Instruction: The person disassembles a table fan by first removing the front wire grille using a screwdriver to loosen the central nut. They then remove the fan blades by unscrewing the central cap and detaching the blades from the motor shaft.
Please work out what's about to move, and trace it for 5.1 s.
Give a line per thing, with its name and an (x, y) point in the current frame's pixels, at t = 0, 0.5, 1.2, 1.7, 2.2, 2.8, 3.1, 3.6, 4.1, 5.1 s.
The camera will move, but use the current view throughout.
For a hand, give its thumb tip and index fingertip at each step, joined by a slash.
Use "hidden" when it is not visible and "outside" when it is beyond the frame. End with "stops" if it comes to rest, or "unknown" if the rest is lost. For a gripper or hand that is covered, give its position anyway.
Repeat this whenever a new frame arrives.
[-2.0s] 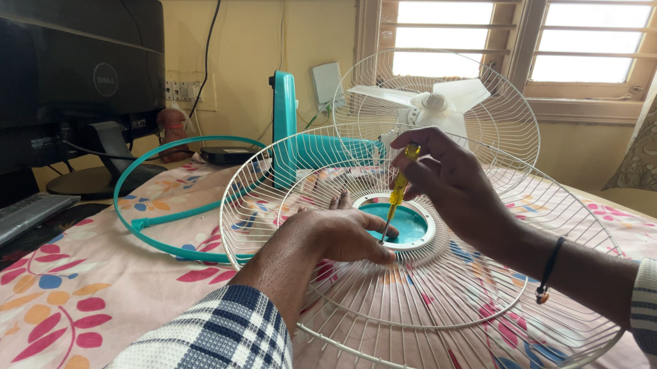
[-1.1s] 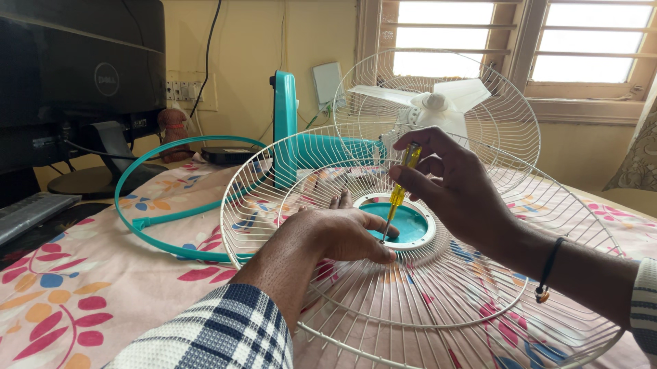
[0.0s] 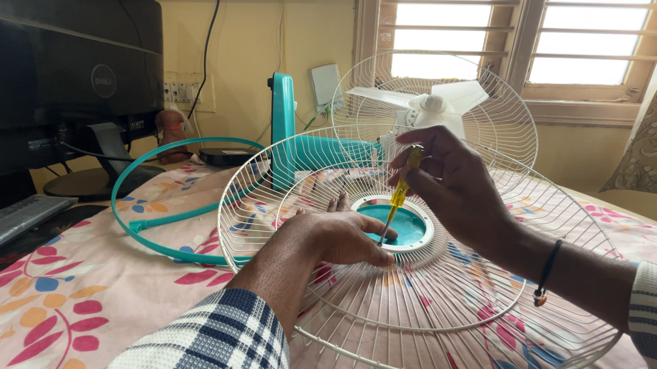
yellow screwdriver: (400, 191) (400, 193) (440, 169) (431, 196) (444, 203) hidden hidden hidden (455, 224) (455, 224)
small metal screw: (380, 244) (380, 245) (380, 243) (380, 243) (380, 243) (379, 245) (380, 245) (384, 235) (410, 179) (481, 194)
right hand: (406, 172)/(406, 145) (397, 176)/(398, 155) (441, 149)/(453, 117) (418, 209)/(429, 181) (444, 215)/(441, 209) (389, 253)/(382, 241) (386, 249)/(384, 246) (387, 234)/(387, 231) (415, 180)/(412, 183) (494, 189)/(484, 188)

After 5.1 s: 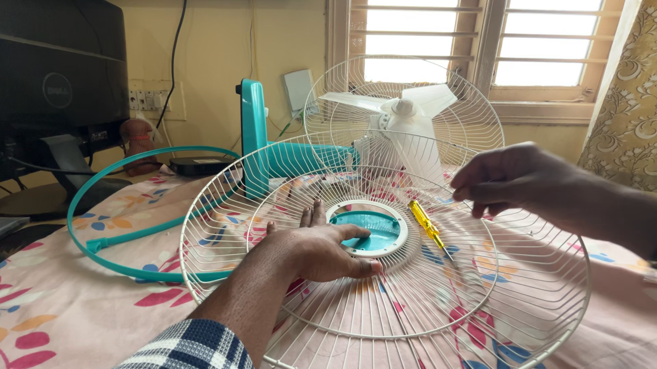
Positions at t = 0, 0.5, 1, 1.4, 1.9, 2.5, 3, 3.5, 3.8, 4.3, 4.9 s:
yellow screwdriver: (430, 229) (430, 229) (430, 229) (430, 229) (430, 229) (430, 229) (435, 232) (441, 211) (426, 214) (521, 124) (443, 231)
white wire front grille: (374, 238) (374, 239) (373, 239) (368, 240) (351, 233) (360, 227) (369, 233) (373, 234) (374, 233) (326, 203) (237, 214)
right hand: (465, 192)/(457, 191) (550, 192)/(556, 165) (526, 226)/(517, 192) (548, 177)/(539, 162) (488, 184)/(477, 183) (424, 205)/(425, 205) (411, 225)/(415, 209) (416, 201)/(420, 200) (406, 227)/(407, 219) (475, 120)/(472, 117) (426, 211)/(424, 218)

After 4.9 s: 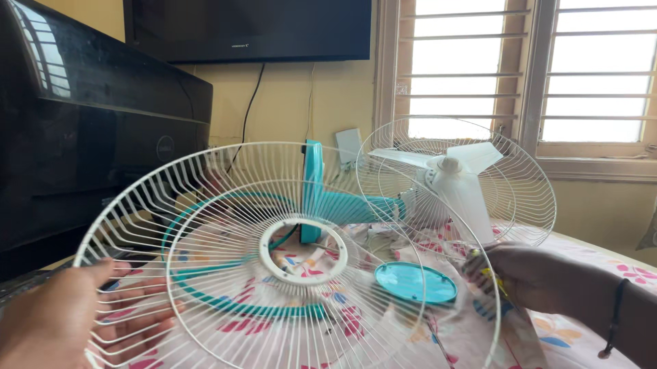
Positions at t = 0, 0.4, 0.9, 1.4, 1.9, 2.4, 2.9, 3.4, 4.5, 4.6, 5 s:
yellow screwdriver: (497, 283) (484, 290) (483, 292) stops
white wire front grille: (300, 258) (328, 249) (328, 245) (278, 241) (219, 271) (222, 280) (206, 296) (178, 307) (174, 300) (173, 300) (161, 299)
teal round centre plate: (415, 283) (415, 283) (396, 290) (429, 237) (306, 180) (231, 249) (215, 244) (206, 252) (249, 280) (243, 276) (236, 281)
left hand: (119, 268)/(156, 286) (143, 263)/(165, 267) (146, 259)/(172, 263) (54, 281)/(87, 293) outside outside outside (199, 346)/(182, 324) (258, 329)/(234, 314) (266, 328)/(241, 313) (261, 330)/(235, 299)
right hand: (477, 260)/(474, 267) (483, 278)/(488, 278) (489, 278)/(491, 278) (466, 247)/(466, 247) (341, 208)/(355, 204) (274, 268)/(274, 251) (255, 258)/(257, 247) (252, 274)/(258, 262) (318, 246)/(319, 243) (346, 243)/(357, 236) (332, 269)/(333, 280)

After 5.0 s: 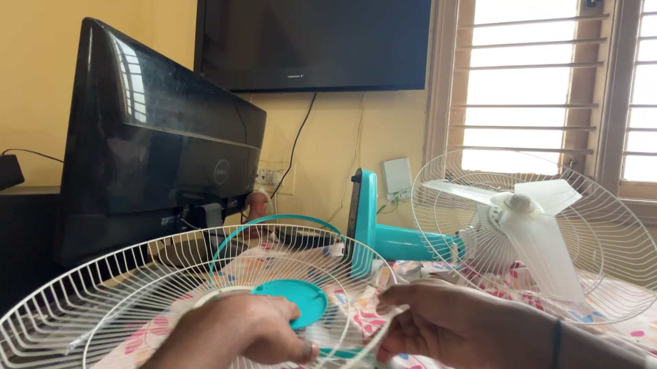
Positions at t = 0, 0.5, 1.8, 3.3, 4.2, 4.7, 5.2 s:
white wire front grille: (218, 313) (213, 304) (218, 256) (245, 195) (243, 205) stops
teal round centre plate: (289, 302) (285, 293) (289, 257) hidden hidden (306, 271) (306, 271)
left hand: (312, 358)/(284, 321) (309, 332)/(276, 312) (325, 306)/(279, 290) (325, 286)/(294, 272) (338, 285)/(303, 268) (394, 287)/(363, 270) (472, 274)/(449, 276)
right hand: (384, 300)/(384, 312) (381, 280)/(375, 296) (394, 285)/(394, 297) (312, 287)/(290, 297) (418, 280)/(409, 287) (561, 282)/(548, 283) (644, 299)/(644, 310)

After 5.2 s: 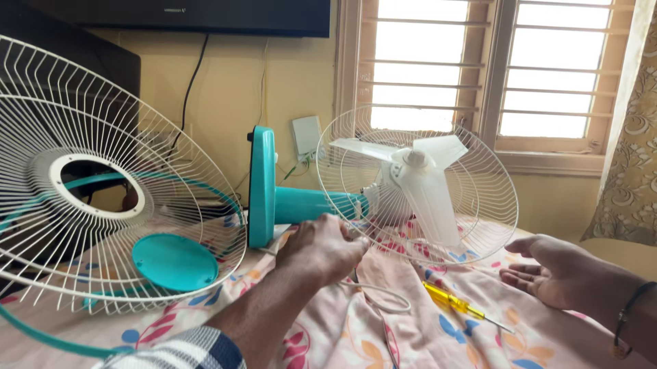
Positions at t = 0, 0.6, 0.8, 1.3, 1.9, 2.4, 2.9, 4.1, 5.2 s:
teal table fan with white blades: (370, 200) (370, 200) (377, 200) (379, 203) (372, 206) (377, 209) (388, 201) (402, 229) (368, 226)
left hand: (368, 242)/(349, 245) (342, 242)/(325, 236) (323, 227)/(300, 220) (274, 203)/(248, 201) (278, 198)/(256, 202) (278, 192)/(259, 199) (264, 185)/(248, 192) (264, 198)/(243, 200) (310, 175)/(286, 151)
right hand: (510, 245)/(510, 255) (494, 241)/(490, 261) (491, 250)/(488, 258) (495, 246)/(490, 254) (492, 249)/(478, 255) (504, 240)/(486, 245) (560, 253)/(536, 239) (589, 297)/(572, 276) (534, 320)/(527, 332)

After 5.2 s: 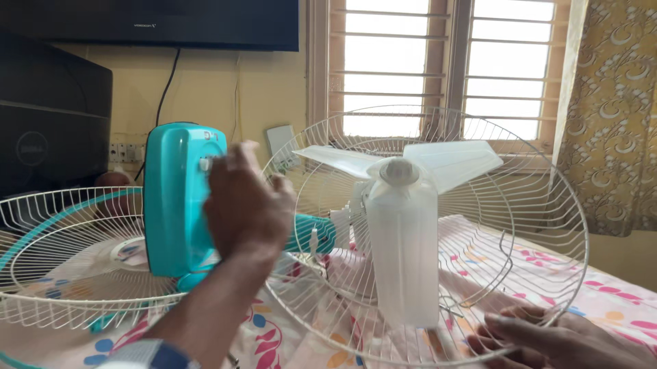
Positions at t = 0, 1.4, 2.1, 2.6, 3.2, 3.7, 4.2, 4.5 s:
teal table fan with white blades: (336, 229) (334, 223) (341, 222) (339, 215) (334, 212) stops
white blade cap nut: (399, 171) (399, 171) (427, 159) (420, 152) (398, 152) (394, 164) (392, 171) (392, 173)
left hand: (278, 178)/(252, 155) (419, 201)/(378, 174) (420, 196)/(377, 172) (430, 185)/(372, 158) (429, 193)/(372, 166) (428, 199)/(372, 178) stops
right hand: (504, 315)/(499, 327) (485, 212)/(500, 177) (421, 184)/(411, 158) (429, 164)/(413, 158) (389, 175)/(413, 166) (393, 179)/(405, 162) (400, 182)/(399, 164) (394, 178)/(403, 167)

